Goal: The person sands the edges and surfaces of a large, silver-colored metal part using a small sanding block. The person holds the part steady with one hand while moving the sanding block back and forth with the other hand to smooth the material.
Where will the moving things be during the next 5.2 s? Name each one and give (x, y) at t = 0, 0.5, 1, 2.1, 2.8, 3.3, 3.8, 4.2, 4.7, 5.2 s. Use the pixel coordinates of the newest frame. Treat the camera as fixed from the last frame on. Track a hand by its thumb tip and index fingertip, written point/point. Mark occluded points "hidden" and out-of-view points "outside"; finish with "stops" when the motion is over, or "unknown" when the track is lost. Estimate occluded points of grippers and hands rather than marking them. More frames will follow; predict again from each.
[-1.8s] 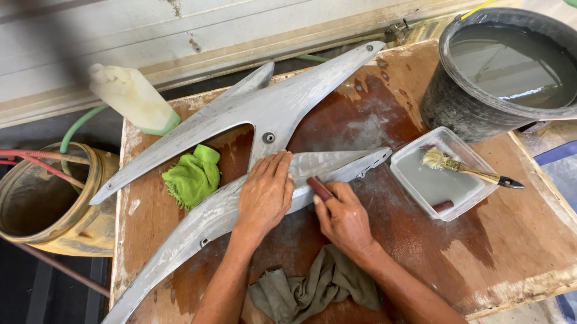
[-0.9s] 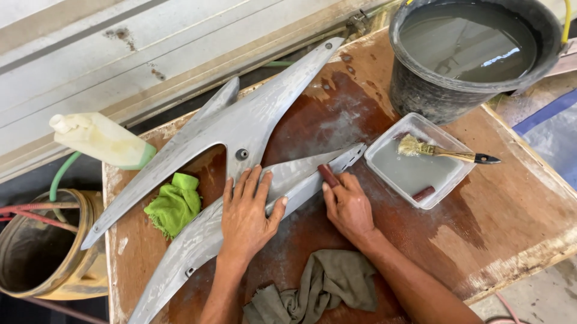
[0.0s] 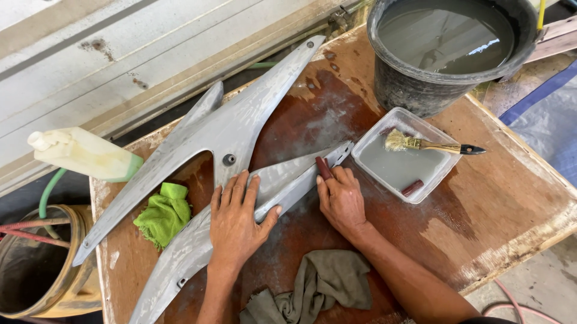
dark red sanding block: (325, 170) (323, 174) (308, 190) (293, 203) (283, 214) (290, 207) (295, 202) (311, 187) (314, 186) (316, 182)
left hand: (279, 207)/(256, 178) (273, 203)/(257, 178) (262, 202)/(257, 178) (261, 200)/(255, 177) (250, 201)/(250, 174) (250, 202)/(251, 177) (249, 202)/(251, 177) (251, 202)/(251, 178) (263, 205)/(251, 178) (266, 207)/(251, 178)
right hand: (319, 179)/(326, 191) (318, 182)/(325, 195) (305, 198)/(308, 201) (290, 213)/(286, 201) (281, 224)/(277, 211) (289, 215)/(286, 205) (291, 211)/(291, 207) (307, 196)/(310, 197) (312, 194)/(313, 196) (313, 190)/(316, 193)

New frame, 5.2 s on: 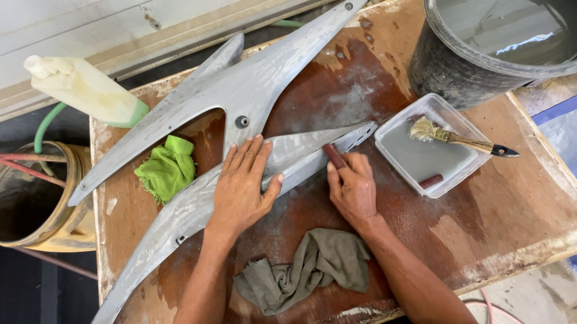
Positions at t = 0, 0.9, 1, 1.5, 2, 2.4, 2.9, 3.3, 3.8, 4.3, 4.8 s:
dark red sanding block: (334, 157) (313, 174) (300, 184) (293, 188) (320, 166) (321, 166) (310, 173) (323, 165) (325, 163) (321, 166) (337, 155)
left hand: (280, 176)/(268, 142) (267, 173)/(269, 142) (264, 174)/(268, 142) (260, 173)/(264, 141) (272, 172)/(267, 144) (270, 173)/(267, 142) (265, 173)/(266, 141) (265, 173)/(266, 142) (270, 173)/(267, 145) (290, 191)/(282, 160) (294, 200)/(285, 159)
right hand: (330, 165)/(332, 169) (310, 183)/(313, 187) (295, 193)/(295, 189) (291, 196)/(287, 188) (316, 174)/(318, 176) (315, 175)/(316, 176) (305, 181)/(306, 182) (319, 176)/(321, 177) (320, 173)/(321, 174) (316, 176)/(319, 180) (331, 163)/(335, 173)

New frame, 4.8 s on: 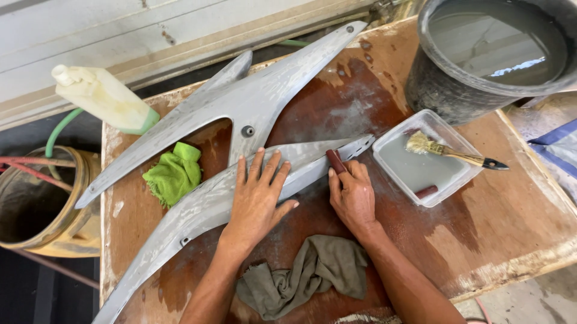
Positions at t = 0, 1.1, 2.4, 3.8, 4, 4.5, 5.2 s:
dark red sanding block: (336, 163) hidden (336, 157) (313, 174) (326, 170) (352, 156) (332, 168)
left hand: (295, 204)/(288, 165) (404, 181)/(393, 174) (262, 208)/(270, 167) (284, 180)/(276, 151) (282, 179)/(275, 152) stops
right hand: (331, 170)/(334, 180) (415, 172)/(424, 174) (332, 164)/(336, 171) (310, 184)/(308, 169) (322, 179)/(322, 170) (346, 161)/(346, 168) (328, 174)/(331, 183)

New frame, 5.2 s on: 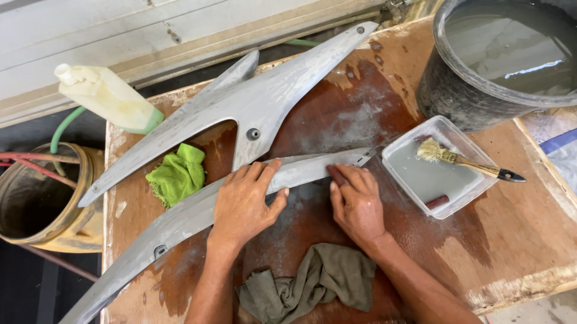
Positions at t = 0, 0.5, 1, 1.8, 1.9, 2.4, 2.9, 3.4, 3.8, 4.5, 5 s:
dark red sanding block: (337, 176) (303, 189) (305, 189) (286, 187) (298, 184) (305, 178) (300, 178) (318, 177) (312, 185) (296, 198) (315, 192)
left hand: (283, 190)/(278, 161) (280, 189)/(276, 161) (268, 185)/(273, 161) (267, 187)/(273, 167) (266, 187)/(273, 168) (267, 187)/(275, 167) (266, 187)/(273, 168) (278, 180)/(273, 172) (272, 174)/(275, 170) (264, 175)/(272, 165) (262, 175)/(271, 167)
right hand: (334, 182)/(336, 191) (300, 199)/(297, 186) (303, 199)/(300, 187) (283, 197)/(280, 187) (296, 193)/(293, 185) (299, 190)/(300, 185) (296, 187)/(295, 181) (312, 185)/(311, 187) (308, 193)/(307, 188) (295, 206)/(292, 194) (313, 200)/(311, 196)

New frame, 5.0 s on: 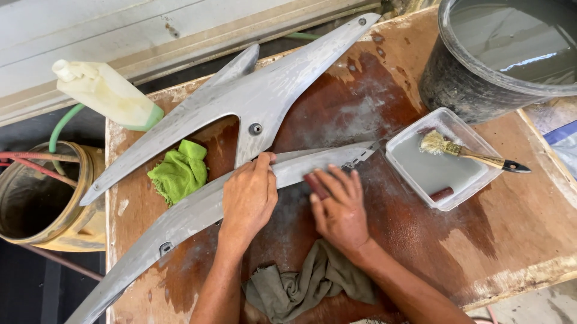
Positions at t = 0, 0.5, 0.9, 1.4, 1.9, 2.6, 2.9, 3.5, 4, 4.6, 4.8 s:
long curved silver panel: (208, 203) (207, 205) (206, 206) (210, 205) (194, 206) (200, 203) stops
dark red sanding block: (316, 186) (289, 185) (287, 183) (349, 161) (358, 176) (365, 183) (364, 183) (374, 181) (372, 177) (379, 172) (380, 173)
left hand: (264, 169)/(273, 161) (266, 170)/(273, 161) (267, 171)/(272, 162) (298, 186)/(285, 159) (282, 194)/(271, 169) (299, 192)/(287, 171) (299, 190)/(294, 169) stops
right hand: (314, 194)/(312, 190) (287, 195)/(284, 188) (285, 194)/(282, 186) (344, 169)/(349, 184) (357, 186)/(356, 192) (362, 189)/(361, 188) (361, 188)/(359, 183) (368, 185)/(372, 198) (370, 181)/(372, 192) (376, 180)/(379, 189) (379, 181)/(381, 191)

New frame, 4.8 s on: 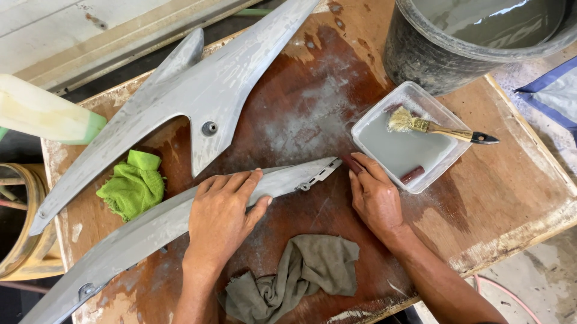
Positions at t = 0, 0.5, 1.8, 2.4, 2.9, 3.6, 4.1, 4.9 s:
dark red sanding block: (352, 164) (338, 173) (341, 175) (326, 186) (314, 193) (330, 187) (332, 184) (341, 177)
right hand: (351, 172)/(355, 183) (335, 179)/(343, 189) (337, 180)/(336, 181) (323, 192)/(318, 181) (312, 197)/(306, 189) (326, 193)/(320, 182) (329, 191)/(322, 179) (338, 182)/(335, 177)

